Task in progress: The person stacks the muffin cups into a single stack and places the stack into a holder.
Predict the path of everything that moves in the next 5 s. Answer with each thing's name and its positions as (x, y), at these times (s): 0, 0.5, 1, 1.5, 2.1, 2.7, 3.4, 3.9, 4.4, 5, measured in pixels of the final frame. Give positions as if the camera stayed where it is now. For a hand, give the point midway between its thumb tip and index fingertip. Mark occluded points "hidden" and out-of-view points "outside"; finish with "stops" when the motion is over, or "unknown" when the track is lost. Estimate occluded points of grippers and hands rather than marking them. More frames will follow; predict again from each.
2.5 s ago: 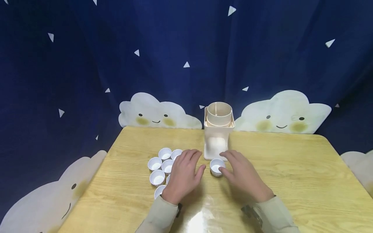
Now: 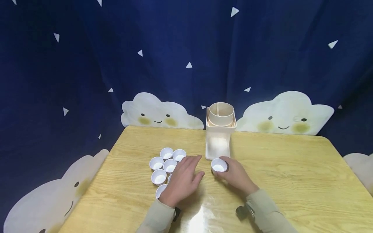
left hand: (204, 164) (203, 163) (202, 162) (197, 161) (182, 161) (169, 170) (168, 188) (168, 192) stops

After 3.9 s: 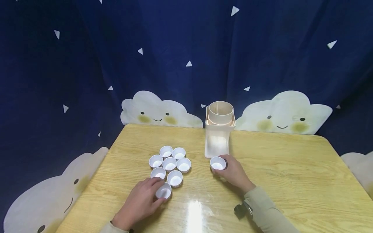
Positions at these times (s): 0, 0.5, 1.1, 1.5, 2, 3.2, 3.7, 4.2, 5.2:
white muffin cup: (164, 191) (164, 191) (163, 192) (163, 193) (162, 194) (173, 191) (182, 182) (192, 171) (200, 161)
left hand: (167, 190) (167, 192) (167, 193) (166, 193) (166, 193) (176, 190) (185, 181) (194, 169) (203, 158)

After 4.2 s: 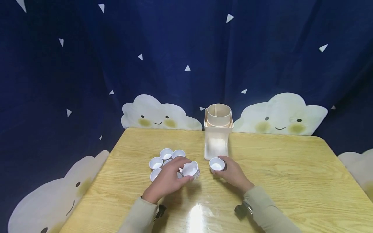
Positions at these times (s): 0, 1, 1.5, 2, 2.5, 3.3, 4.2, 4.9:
white muffin cup: (191, 170) (198, 159) (202, 158) (206, 159) (208, 159) (212, 158) (216, 159) (217, 161)
left hand: (194, 170) (202, 159) (206, 158) (210, 159) (211, 158) (216, 158) (220, 158) (220, 159)

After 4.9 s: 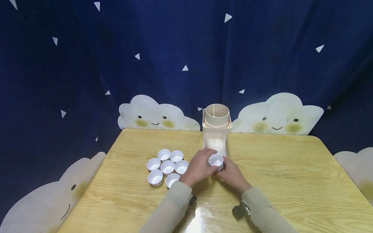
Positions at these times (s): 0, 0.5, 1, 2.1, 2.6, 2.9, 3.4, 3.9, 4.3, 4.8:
left hand: (219, 160) (219, 161) (217, 160) (202, 158) (194, 159) (190, 159) (176, 158) (156, 156) (152, 158) (152, 163)

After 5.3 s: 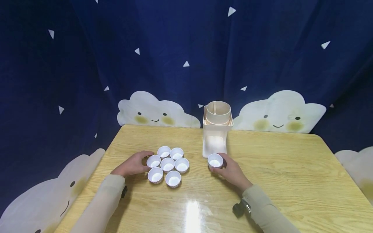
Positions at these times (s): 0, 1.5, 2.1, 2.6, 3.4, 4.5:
white muffin cup: (153, 161) (149, 155) (160, 154) (169, 153) (185, 151) (205, 151)
left hand: (154, 161) (150, 156) (160, 154) (169, 154) (185, 151) (204, 151)

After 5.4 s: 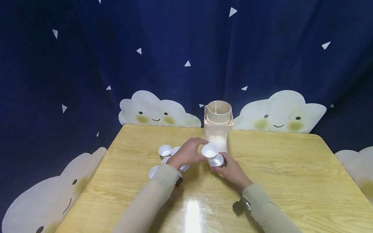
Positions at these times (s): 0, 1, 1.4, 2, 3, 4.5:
white muffin cup: (210, 151) (214, 156) (215, 156) stops
left hand: (209, 151) (214, 159) (214, 159) (209, 155) (190, 154) (161, 169)

